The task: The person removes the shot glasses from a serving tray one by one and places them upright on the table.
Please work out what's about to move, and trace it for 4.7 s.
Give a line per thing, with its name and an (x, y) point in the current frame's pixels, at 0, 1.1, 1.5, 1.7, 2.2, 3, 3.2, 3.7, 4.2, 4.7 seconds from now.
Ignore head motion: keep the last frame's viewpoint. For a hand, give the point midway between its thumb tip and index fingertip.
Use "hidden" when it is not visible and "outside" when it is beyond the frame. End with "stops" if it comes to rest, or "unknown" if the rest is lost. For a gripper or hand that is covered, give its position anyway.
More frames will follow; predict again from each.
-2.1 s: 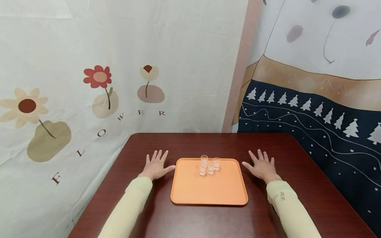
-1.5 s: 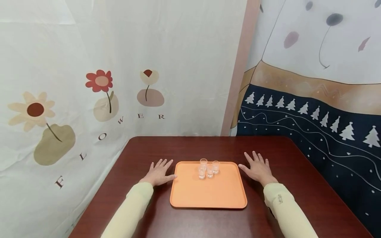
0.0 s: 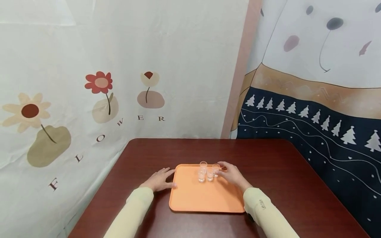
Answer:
clear shot glass: (216, 171) (219, 168) (226, 163) (230, 161) (245, 159) (247, 163) stops
right hand: (211, 168) (213, 167) (220, 162) (225, 160) (241, 158) (244, 163) (247, 161) (242, 152) (221, 162) (206, 172)

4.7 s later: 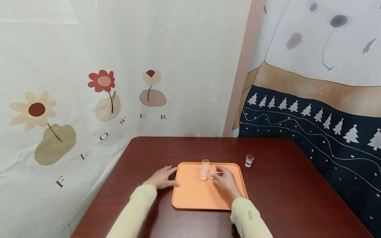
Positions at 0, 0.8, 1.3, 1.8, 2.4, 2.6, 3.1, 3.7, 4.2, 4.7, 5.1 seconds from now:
clear shot glass: (213, 173) (213, 173) (227, 163) (250, 166) stops
right hand: (209, 171) (207, 172) (222, 163) (247, 164) (248, 169) (247, 169) (250, 157) (227, 156) (213, 164) (202, 171) (199, 171)

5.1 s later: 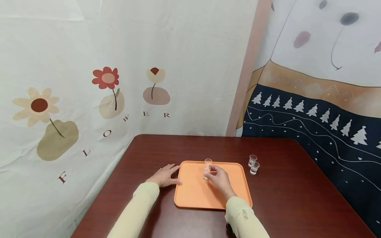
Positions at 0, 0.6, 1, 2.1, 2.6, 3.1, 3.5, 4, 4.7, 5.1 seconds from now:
clear shot glass: (207, 173) (208, 173) (212, 173) (252, 172) (257, 176) stops
right hand: (202, 171) (202, 171) (205, 171) (247, 170) (254, 173) (252, 173) (253, 166) (241, 156) (208, 162) (202, 164)

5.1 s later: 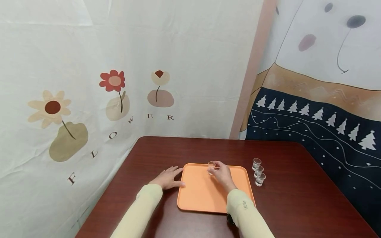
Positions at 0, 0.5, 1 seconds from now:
clear shot glass: (211, 168) (216, 168) (233, 166)
right hand: (205, 166) (210, 167) (227, 165)

